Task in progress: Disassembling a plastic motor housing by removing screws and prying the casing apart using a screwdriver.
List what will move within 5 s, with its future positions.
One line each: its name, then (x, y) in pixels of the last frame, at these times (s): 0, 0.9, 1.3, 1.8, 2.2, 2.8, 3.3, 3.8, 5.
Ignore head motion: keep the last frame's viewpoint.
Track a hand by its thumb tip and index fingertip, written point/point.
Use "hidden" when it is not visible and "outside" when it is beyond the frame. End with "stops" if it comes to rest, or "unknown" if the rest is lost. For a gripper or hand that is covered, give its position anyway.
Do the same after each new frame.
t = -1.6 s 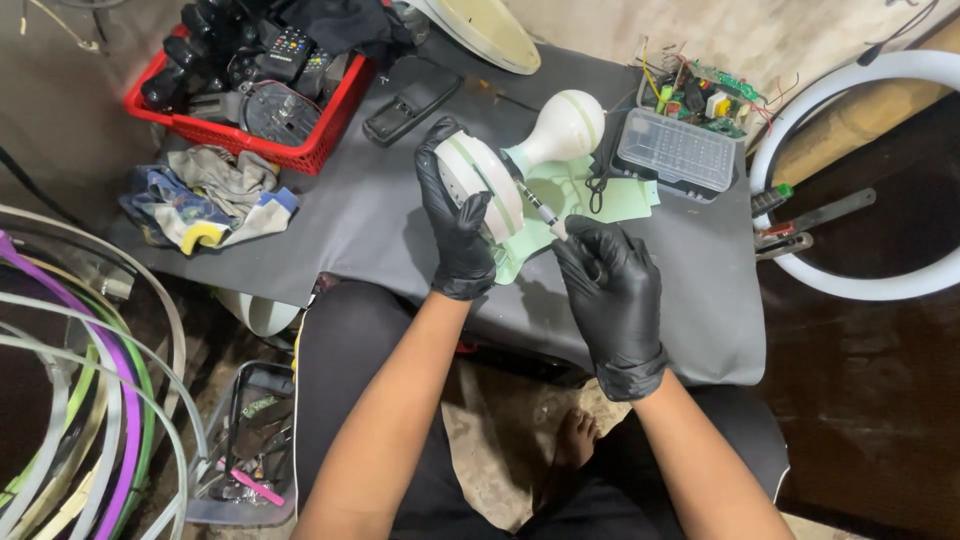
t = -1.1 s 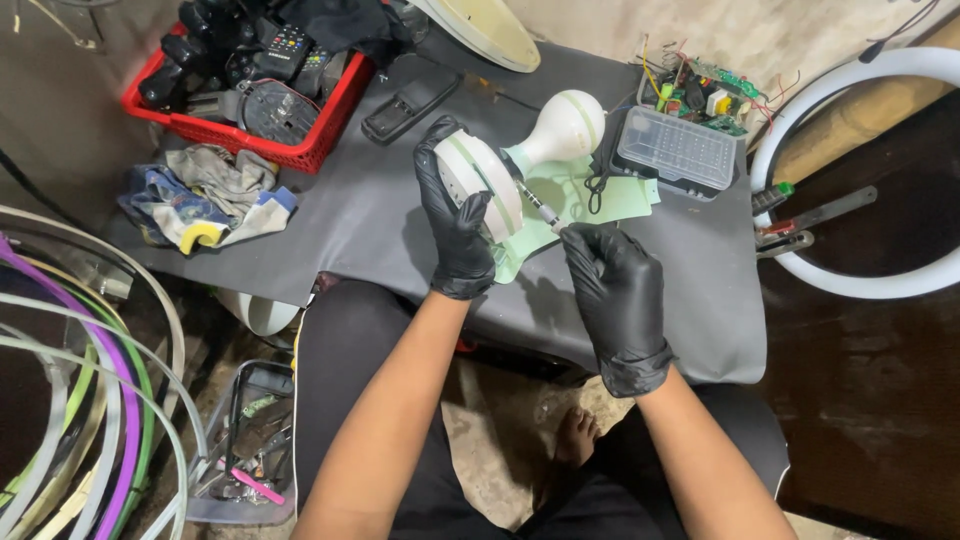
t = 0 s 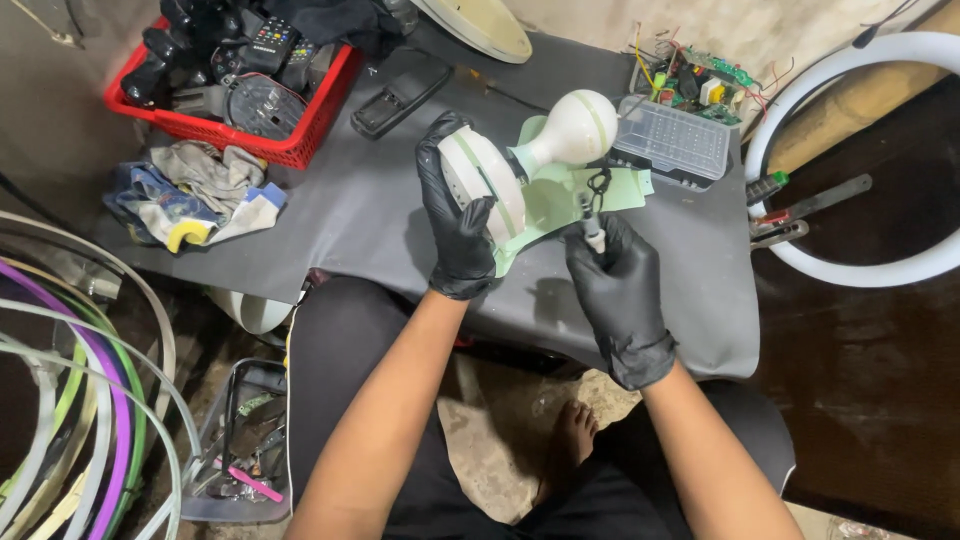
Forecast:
white and green fan motor housing with cord: (519, 164) (550, 186) (559, 188) (557, 183) (561, 187) (533, 175) (530, 172) (536, 177) (561, 186)
black and silver screwdriver: (594, 235) (601, 223) (610, 225) (604, 227) (609, 229) (617, 221) (682, 233) (657, 237) (634, 231)
left hand: (492, 190)/(445, 125) (546, 226)/(487, 147) (553, 238)/(507, 151) (558, 224)/(497, 146) (554, 241)/(497, 149) (528, 217)/(466, 142) (517, 200)/(466, 140) (511, 204)/(468, 140) (496, 200)/(484, 124)
right hand: (572, 233)/(571, 242) (559, 215)/(559, 225) (559, 211)/(571, 222) (559, 214)/(568, 221) (565, 216)/(588, 231) (575, 225)/(573, 229) (659, 250)/(664, 249) (640, 252)/(639, 258) (648, 180)/(626, 172)

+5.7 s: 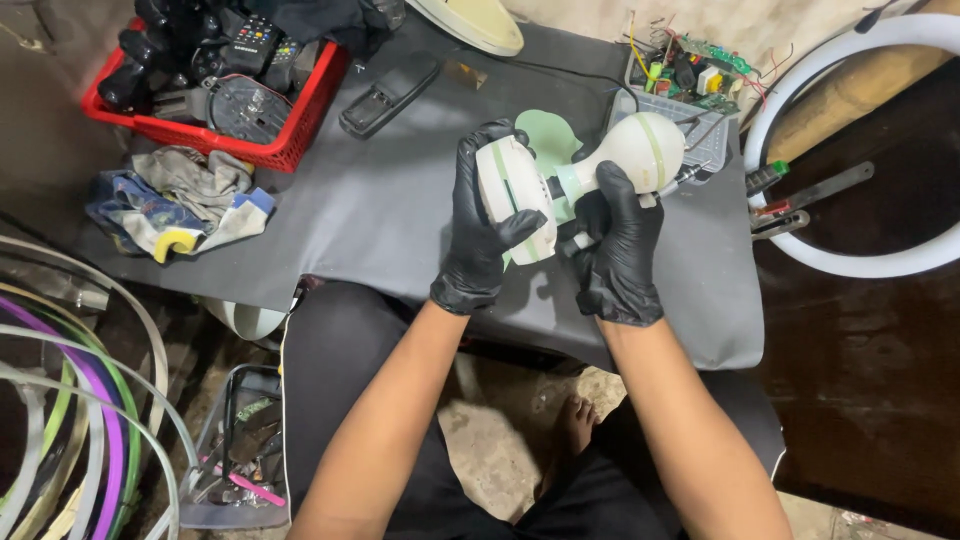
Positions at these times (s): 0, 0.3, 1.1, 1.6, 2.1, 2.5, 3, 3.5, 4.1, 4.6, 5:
white and green fan motor housing with cord: (567, 183) (567, 180) (488, 143) (513, 152) (527, 166) (559, 198) (561, 190) (559, 195) (555, 201) (534, 186) (535, 185)
black and silver screwdriver: (636, 206) (637, 203) (564, 205) (560, 215) hidden hidden hidden hidden (588, 247) stops
left hand: (543, 213)/(500, 127) (536, 203)/(499, 125) (430, 153)/(411, 120) (455, 152)/(439, 114) (470, 156)/(447, 105) (541, 206)/(499, 105) (544, 194)/(498, 108) (550, 202)/(508, 113) (531, 187)/(504, 113) (462, 164)/(472, 118) (461, 159)/(470, 107)
right hand: (610, 168)/(618, 177) (612, 163)/(619, 169) (569, 221)/(565, 197) (559, 216)/(567, 219) (555, 223)/(555, 190) (540, 211)/(548, 180) (533, 192)/(563, 183) (557, 224)/(563, 191) (576, 231)/(590, 167) (561, 216)/(575, 172) (579, 228)/(617, 155)

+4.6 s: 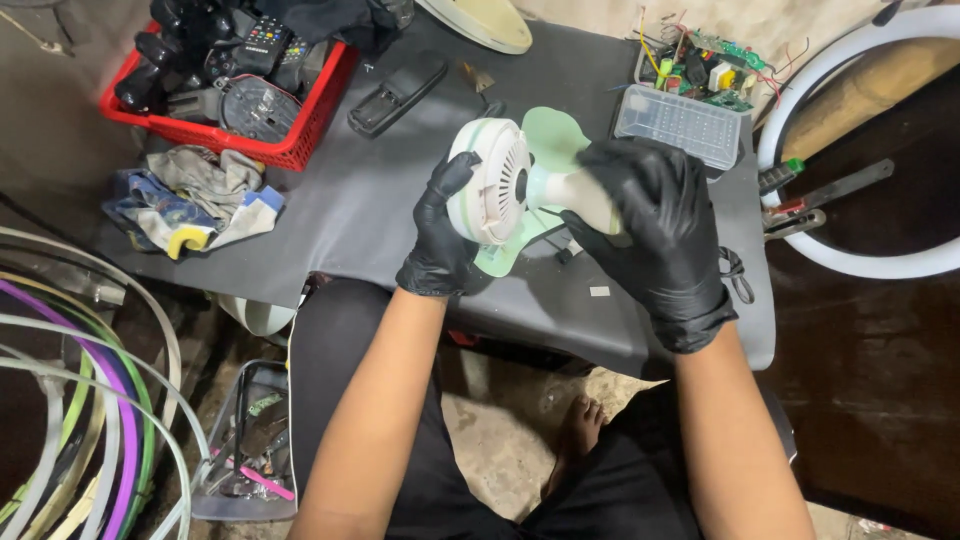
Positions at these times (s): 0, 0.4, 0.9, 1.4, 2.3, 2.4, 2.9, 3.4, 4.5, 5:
white and green fan motor housing with cord: (537, 186) (537, 185) (506, 161) (518, 176) (521, 190) (520, 194) (530, 203) (530, 202) (544, 184) (563, 181)
left hand: (466, 164)/(476, 119) (465, 159)/(473, 108) (413, 156)/(439, 122) (427, 168)/(457, 132) (423, 137)/(454, 134) (422, 136)/(456, 132) (441, 123)/(493, 140) (444, 128)/(485, 136) (449, 136)/(467, 130) (503, 165)/(502, 137)
right hand: (564, 215)/(577, 171) (580, 227)/(619, 154) (648, 196)/(659, 167) (573, 250)/(623, 141) (539, 274)/(567, 195) (546, 292)/(567, 204) (535, 299)/(552, 217) (523, 296)/(549, 213) (548, 239)/(622, 166) (574, 212)/(679, 149)

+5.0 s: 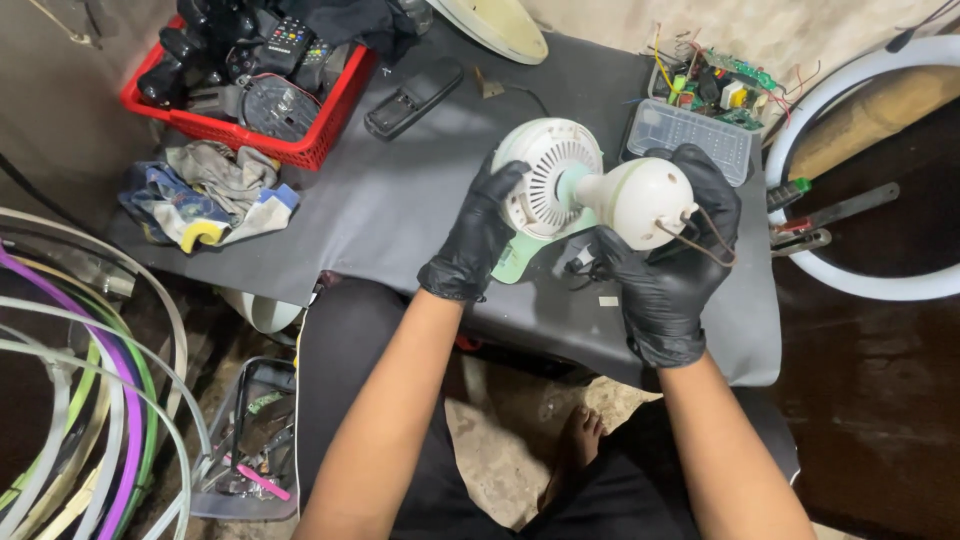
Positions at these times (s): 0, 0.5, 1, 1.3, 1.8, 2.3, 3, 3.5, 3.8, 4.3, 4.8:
white and green fan motor housing with cord: (582, 187) (561, 182) (537, 180) (534, 190) (522, 196) (516, 199) (608, 209) (606, 206) stops
left hand: (522, 169)/(521, 141) (504, 149)/(513, 144) (485, 134)/(499, 123) (485, 131)/(497, 109) (477, 132)/(499, 113) (476, 132)/(493, 118) (548, 175)/(554, 118) (575, 220)/(551, 131) (567, 238)/(541, 137) (560, 218)/(550, 142) (570, 236)/(550, 155)
right hand: (592, 218)/(701, 160) (635, 219)/(664, 146) (588, 215)/(595, 171) (568, 222)/(582, 172) (566, 227)/(582, 174) (495, 256)/(566, 150) (545, 245)/(596, 144) (544, 198)/(556, 179) (567, 197)/(557, 224) (560, 205)/(558, 213) (566, 204)/(568, 197)

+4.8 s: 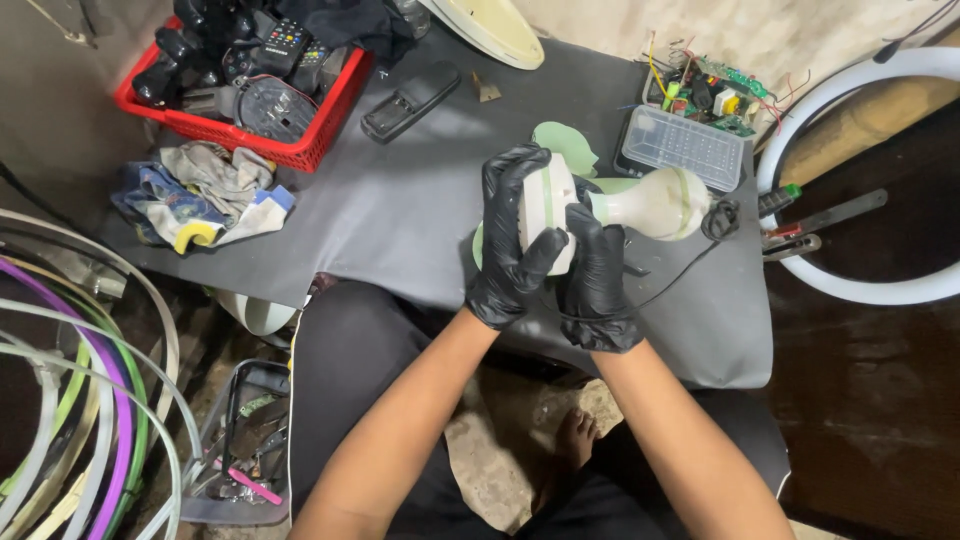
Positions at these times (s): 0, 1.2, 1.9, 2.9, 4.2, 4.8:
white and green fan motor housing with cord: (597, 207) (577, 196) (520, 164) (568, 188) (599, 193) (601, 190)
left hand: (568, 237)/(548, 156) (541, 230)/(512, 124) (502, 177)/(440, 106) (562, 212)/(508, 114) (553, 188)/(544, 129) (560, 234)/(538, 115)
right hand: (563, 205)/(566, 198) (594, 182)/(582, 165) (653, 190)/(705, 149) (570, 206)/(606, 167) (583, 186)/(621, 158) (583, 180)/(596, 169)

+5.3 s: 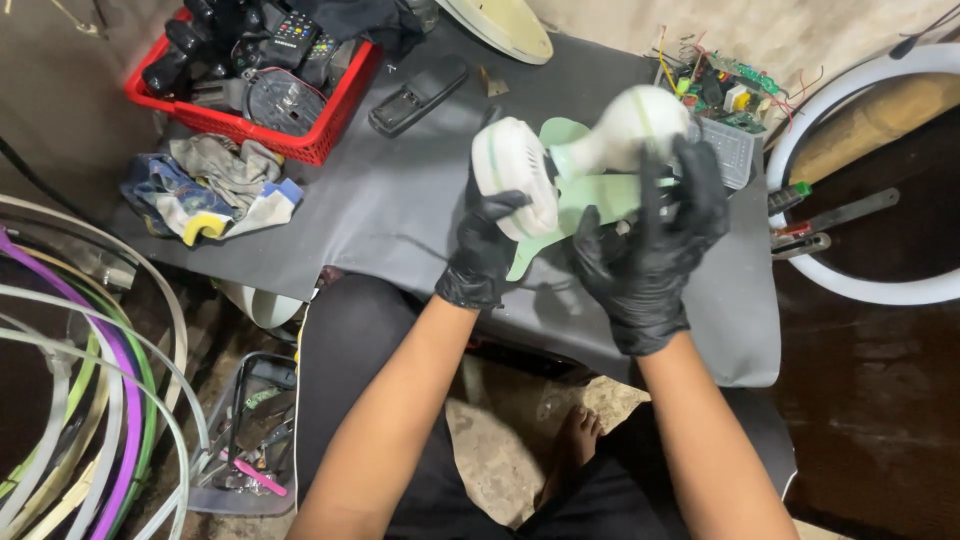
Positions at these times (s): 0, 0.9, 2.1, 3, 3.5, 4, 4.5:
white and green fan motor housing with cord: (566, 159) (572, 186) (563, 192) (572, 192) (544, 177) (563, 181) (571, 190)
left hand: (546, 188)/(503, 119) (482, 221)/(483, 221) (473, 218)/(470, 226) (535, 154)/(532, 145) (497, 141)/(471, 116) (525, 156)/(492, 113) (493, 185)/(500, 115)
right hand: (588, 202)/(639, 143) (584, 210)/(640, 165) (612, 227)/(689, 155) (573, 243)/(630, 184) (569, 238)/(634, 171) (610, 229)/(649, 169) (632, 202)/(675, 168)

